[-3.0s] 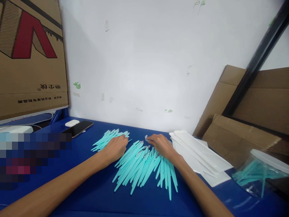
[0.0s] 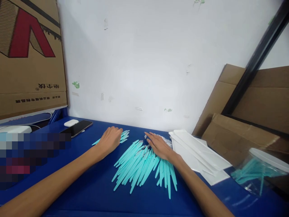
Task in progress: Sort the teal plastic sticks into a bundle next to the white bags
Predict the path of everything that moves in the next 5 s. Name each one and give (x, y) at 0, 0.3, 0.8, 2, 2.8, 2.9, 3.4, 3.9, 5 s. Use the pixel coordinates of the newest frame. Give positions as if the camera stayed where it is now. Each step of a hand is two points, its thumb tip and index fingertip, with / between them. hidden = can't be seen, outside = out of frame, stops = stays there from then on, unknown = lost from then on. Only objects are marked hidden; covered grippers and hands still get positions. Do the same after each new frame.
teal plastic stick: (126, 154) (126, 154) (131, 144) (137, 139) (125, 132) hidden hidden hidden hidden
teal plastic stick: hidden hidden hidden hidden (127, 149) (127, 149) (130, 142) (134, 137) (138, 139)
left hand: (120, 134)/(120, 135) (129, 140)/(129, 142) (127, 145)/(125, 149) (135, 140)/(134, 144) (125, 138)/(126, 138) (130, 143)/(130, 143) (124, 144)/(123, 149) (128, 138)/(131, 138) (135, 139)/(137, 139)
right hand: (148, 141)/(145, 133) (148, 142)/(143, 136) (153, 143)/(144, 140) (145, 141)/(142, 139) (154, 138)/(153, 140) (153, 138)/(152, 142) (149, 141)/(146, 140) (153, 140)/(144, 134) (144, 140)/(141, 131)

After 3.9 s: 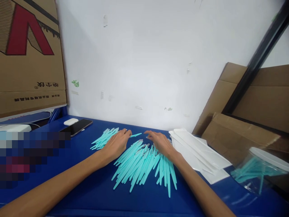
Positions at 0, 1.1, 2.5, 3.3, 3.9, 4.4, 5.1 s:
teal plastic stick: hidden hidden hidden (135, 140) (138, 140) (122, 131) hidden
teal plastic stick: hidden hidden hidden hidden hidden (126, 153) (130, 147)
left hand: (127, 137)/(131, 137) (134, 138)/(137, 138) unknown
right hand: (153, 139)/(144, 133) (144, 139)/(140, 130) (150, 140)/(145, 138) (147, 139)/(143, 133) (143, 141)/(139, 134) (153, 137)/(151, 137) (153, 140)/(151, 140)

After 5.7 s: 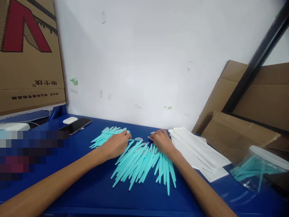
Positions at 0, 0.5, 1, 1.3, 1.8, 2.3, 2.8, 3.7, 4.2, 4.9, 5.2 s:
teal plastic stick: (131, 140) (135, 136) (136, 134) (137, 134) (134, 132) hidden hidden hidden hidden hidden hidden
teal plastic stick: hidden (125, 151) (125, 151) (125, 151) (125, 151) (125, 151) (129, 141) (134, 136) (136, 138) (138, 135) (137, 138)
clear plastic cap: hidden (150, 129) (148, 133) (147, 133) (141, 130) hidden hidden hidden hidden hidden hidden
clear plastic cap: hidden hidden hidden hidden hidden hidden hidden (149, 132) (147, 135) (145, 133) (142, 137)
left hand: (127, 141)/(129, 141) (129, 137)/(133, 136) (131, 136)/(134, 136) (132, 135)/(136, 135) (129, 134)/(131, 133) (127, 138)/(125, 140) (125, 143)/(124, 147) (131, 138)/(133, 139) (133, 139)/(135, 139) (134, 137)/(137, 137) (132, 139)/(137, 139)
right hand: (151, 137)/(151, 140) (152, 131)/(149, 126) (150, 129)/(151, 133) (149, 130)/(150, 134) (149, 132)/(148, 130) (153, 137)/(154, 139) (154, 136)/(151, 134) (150, 132)/(149, 133) (148, 130)/(151, 133) (147, 132)/(147, 135) (144, 136)/(144, 139)

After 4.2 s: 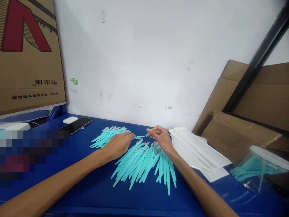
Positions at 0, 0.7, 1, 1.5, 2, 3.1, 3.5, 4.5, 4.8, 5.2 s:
teal plastic stick: hidden hidden hidden hidden hidden (133, 144) (135, 138) (136, 135) stops
clear plastic cap: (148, 134) (145, 133) (142, 137) (144, 133) hidden hidden hidden hidden hidden hidden
clear plastic cap: hidden hidden hidden hidden hidden hidden hidden (148, 127) (147, 133) (146, 135)
left hand: (133, 138)/(136, 139) (134, 137)/(138, 137) (133, 139)/(137, 139) (129, 139)/(140, 133) (117, 134)/(129, 125) (133, 145)/(128, 149) (133, 140)/(130, 142) (133, 136)/(133, 138) stops
right hand: (149, 130)/(151, 133) (147, 132)/(148, 134) (144, 136)/(145, 138) (142, 137)/(143, 127) (153, 134)/(150, 132) (156, 139)/(146, 134) (153, 134)/(147, 129) (150, 130)/(148, 127) (146, 133)/(146, 131) (145, 135)/(146, 133)

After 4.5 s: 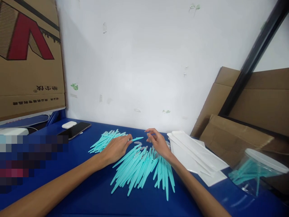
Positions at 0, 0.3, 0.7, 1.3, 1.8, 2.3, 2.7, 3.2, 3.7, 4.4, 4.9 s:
teal plastic stick: hidden hidden hidden hidden hidden hidden hidden (131, 151) (132, 146) (134, 142) (134, 139)
clear plastic cap: (146, 131) (145, 137) (145, 139) (144, 140) (144, 139) (141, 141) hidden hidden hidden hidden hidden
left hand: (132, 140)/(131, 142) (132, 140)/(132, 142) (133, 140)/(133, 142) (134, 141)/(135, 142) (134, 141)/(135, 142) (134, 142)/(135, 143) (118, 132)/(115, 135) (132, 150)/(131, 150) (128, 146)/(127, 149) (130, 143)/(131, 145) (131, 140)/(131, 142)
right hand: (148, 134)/(146, 132) (145, 137)/(145, 135) (144, 139)/(145, 137) (144, 139)/(145, 138) (145, 138)/(146, 138) (142, 140)/(142, 135) (148, 141)/(142, 139) (153, 146)/(143, 142) (148, 143)/(149, 145) (148, 144)/(143, 141) (150, 136)/(148, 133)

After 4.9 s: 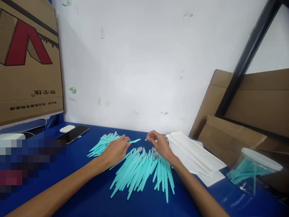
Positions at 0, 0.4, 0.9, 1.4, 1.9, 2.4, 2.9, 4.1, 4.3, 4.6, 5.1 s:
teal plastic stick: hidden hidden hidden hidden (122, 159) (127, 155) (129, 150) (134, 143) (136, 142) stops
clear plastic cap: (146, 139) (143, 138) (142, 139) (141, 142) hidden hidden hidden hidden hidden hidden hidden
clear plastic cap: hidden hidden hidden hidden (151, 139) (151, 139) (151, 138) (147, 139) (144, 140) (143, 140) (141, 143)
left hand: (130, 143)/(130, 145) (130, 141)/(130, 146) (131, 141)/(132, 146) (132, 144)/(134, 145) (115, 137)/(114, 139) (129, 155)/(126, 154) (124, 150)/(125, 153) (130, 143)/(132, 145) (131, 143)/(133, 143) (132, 142)/(135, 142) (132, 145)/(139, 137)
right hand: (149, 138)/(147, 135) (146, 138)/(144, 136) (145, 139)/(143, 137) (143, 141)/(140, 139) (155, 139)/(153, 138) (154, 143)/(155, 144) (154, 140)/(153, 142) (148, 135)/(148, 135) (146, 137)/(146, 137) (145, 138)/(145, 138) (141, 142)/(140, 142)

